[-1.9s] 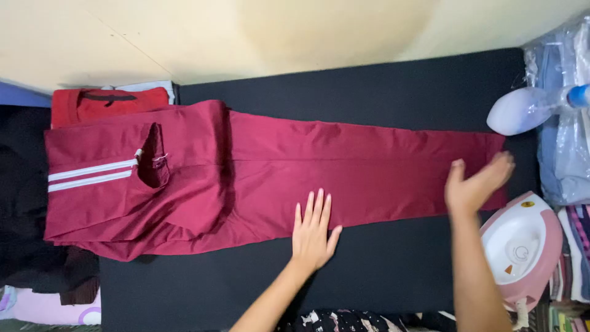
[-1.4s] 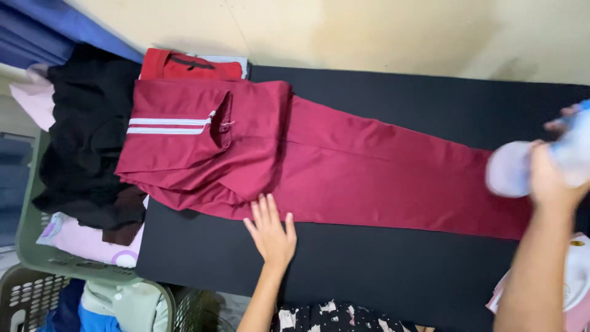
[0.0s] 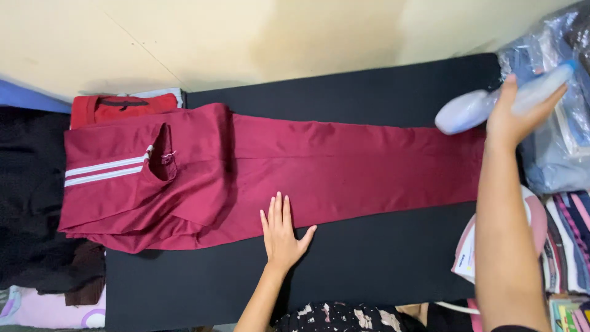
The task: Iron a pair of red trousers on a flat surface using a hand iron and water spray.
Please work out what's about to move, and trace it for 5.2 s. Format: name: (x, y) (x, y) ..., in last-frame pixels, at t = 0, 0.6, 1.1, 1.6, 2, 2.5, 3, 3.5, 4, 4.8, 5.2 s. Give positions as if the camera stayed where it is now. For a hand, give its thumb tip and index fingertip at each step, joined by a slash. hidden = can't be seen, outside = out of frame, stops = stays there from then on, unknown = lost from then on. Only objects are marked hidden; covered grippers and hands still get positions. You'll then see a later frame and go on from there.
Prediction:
translucent spray bottle with blue collar: (493, 103) (470, 84) stops
pink and white iron: (470, 247) (470, 247) (492, 226) (380, 195) (355, 199) (292, 215) (258, 195) (226, 190) (209, 208) (218, 210) (231, 211)
left hand: (313, 226)/(285, 197) (259, 231)/(261, 206) (264, 228)/(264, 203) (263, 230)/(263, 205) (265, 231)/(262, 206) (282, 226)/(261, 212) (286, 223)/(250, 209) (287, 224)/(249, 209) (254, 223)/(233, 217) (199, 240)/(175, 249) (200, 240)/(176, 248)
right hand: (511, 82)/(563, 77) (398, 230)/(409, 216) (520, 219)/(533, 212) (396, 174)/(407, 165) (385, 177)/(394, 171) (339, 194)/(343, 188) (315, 163)/(316, 162) (295, 159)/(294, 157) (279, 176)/(280, 176) (283, 173)/(285, 174) (300, 179)/(300, 179)

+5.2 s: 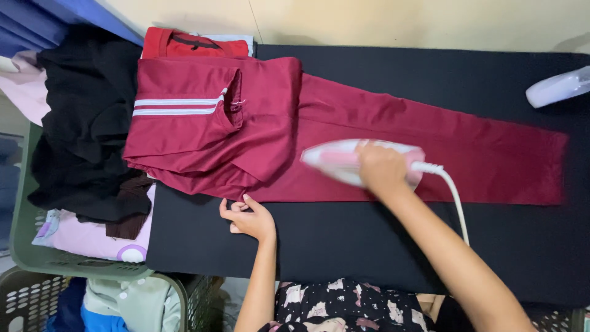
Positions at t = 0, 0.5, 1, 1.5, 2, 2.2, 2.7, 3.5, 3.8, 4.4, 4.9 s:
pink and white iron: (361, 163) (395, 158) (392, 132) (380, 120) (411, 177) (479, 162) (493, 166) (460, 158) (457, 137) (410, 132) (441, 156)
left hand: (247, 196)/(224, 199) (338, 187)/(324, 167) (354, 193)/(325, 167) (352, 192)/(325, 166) (349, 190)/(321, 164) stops
right hand: (364, 154)/(365, 154) (404, 149)/(404, 149) (397, 120)/(399, 118) (386, 108)/(383, 100) (399, 183)/(402, 154) (483, 151)/(496, 132) (495, 154)/(512, 140) (451, 151)/(476, 141) (443, 115)/(470, 117) (392, 133)/(417, 121) (429, 140)/(452, 135)

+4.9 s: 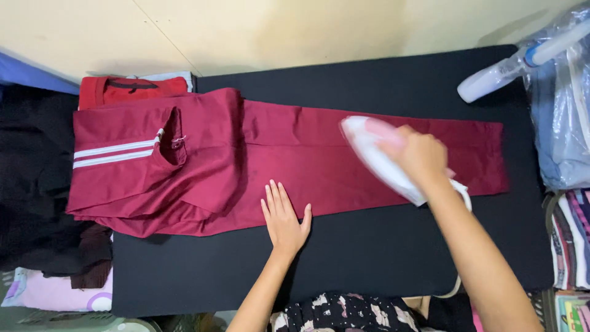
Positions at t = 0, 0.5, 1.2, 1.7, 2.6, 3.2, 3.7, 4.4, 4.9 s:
pink and white iron: (391, 159) (482, 188) (472, 159) (450, 154) (377, 139) (332, 149) (360, 211) (487, 260) (507, 248)
left hand: (309, 205)/(278, 183) (308, 204)/(278, 183) (307, 203)/(277, 182) (307, 204)/(278, 183) (308, 204)/(277, 183) (307, 206)/(277, 184) (291, 206)/(275, 184) (298, 204)/(278, 183) (305, 206)/(277, 185)
right hand: (377, 146)/(398, 137) (494, 165)/(520, 177) (459, 138)/(475, 136) (439, 140)/(454, 132) (363, 132)/(381, 124) (320, 150)/(339, 137) (344, 233)/(361, 215) (501, 233)/(508, 258) (432, 199)/(449, 199)

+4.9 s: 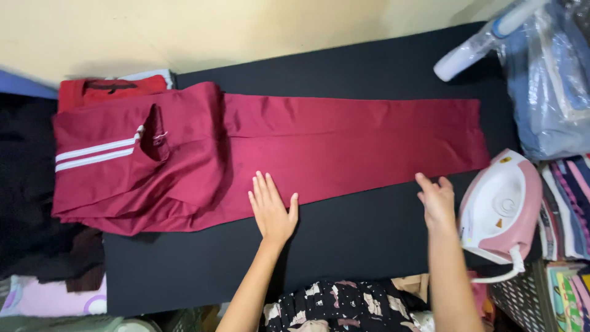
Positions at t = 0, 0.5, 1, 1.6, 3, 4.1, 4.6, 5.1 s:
red trousers with white stripes: (256, 157) (253, 154) (247, 153) (339, 151) (327, 144) (336, 138) stops
pink and white iron: (501, 207) (501, 207) (501, 207) (501, 207) (365, 174) (337, 191) (336, 183) (327, 182)
left hand: (295, 193)/(265, 174) (287, 217)/(271, 194) (307, 230)/(316, 225) (289, 222)/(288, 217) (321, 206)/(317, 204) (256, 176)/(257, 164) (255, 132)/(243, 144) (261, 132)/(258, 128)
right hand: (420, 178)/(437, 177) (361, 161)/(366, 159) (363, 136)/(369, 139) (484, 138)/(500, 129) (367, 166)/(378, 142) (349, 201)/(333, 181) (344, 179)/(349, 169) (342, 172)/(347, 163)

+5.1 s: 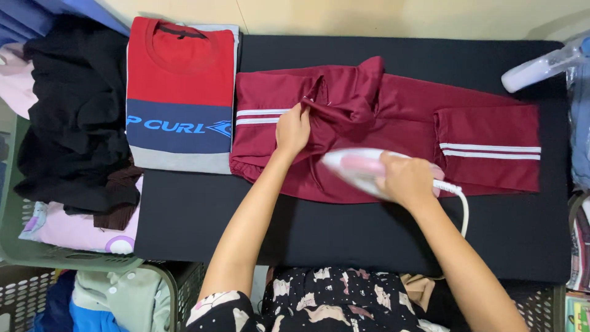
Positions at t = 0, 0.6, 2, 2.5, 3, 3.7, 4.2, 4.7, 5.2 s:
red trousers with white stripes: (383, 134) (381, 134) (374, 129) (382, 131) (378, 128) (374, 137) (381, 133) (388, 123) (382, 136)
pink and white iron: (378, 174) (374, 177) (358, 182) (324, 183) (399, 178) (431, 194) (442, 103) stops
left hand: (307, 113)/(305, 109) (336, 110)/(325, 91) (233, 175)/(243, 183) (236, 176)/(240, 180) (236, 180)/(236, 183) (376, 83)/(360, 72) (368, 78)/(386, 62) (361, 114)/(364, 90) (367, 87)/(343, 94)
right hand: (382, 170)/(390, 162) (370, 176)/(378, 169) (356, 188)/(357, 178) (317, 185)/(317, 175) (407, 177)/(418, 168) (445, 185)/(450, 179) (455, 84)/(459, 78) stops

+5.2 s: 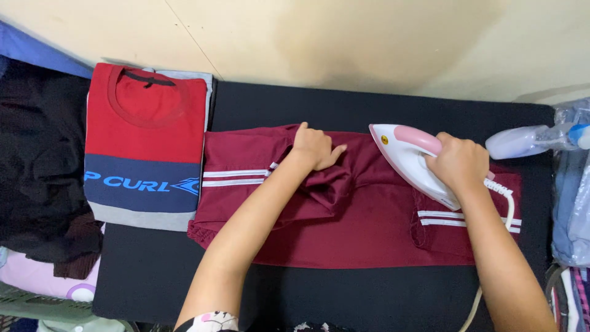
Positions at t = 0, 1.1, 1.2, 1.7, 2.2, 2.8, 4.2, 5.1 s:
pink and white iron: (420, 162) (405, 139) (397, 147) (344, 141) (327, 138) (302, 134) (389, 227) (511, 296)
left hand: (345, 148)/(322, 150) (276, 130)/(279, 128) (275, 130)/(276, 127) (268, 143)/(257, 124) (249, 149)/(236, 139) (235, 134)/(233, 136) (311, 259)/(299, 234) (292, 259)/(284, 241)
right hand: (429, 155)/(435, 144) (415, 139)/(418, 129) (409, 143)/(414, 133) (349, 139)/(353, 128) (334, 134)/(336, 126) (304, 138)/(304, 128) (390, 223)/(401, 216) (528, 286)/(576, 309)

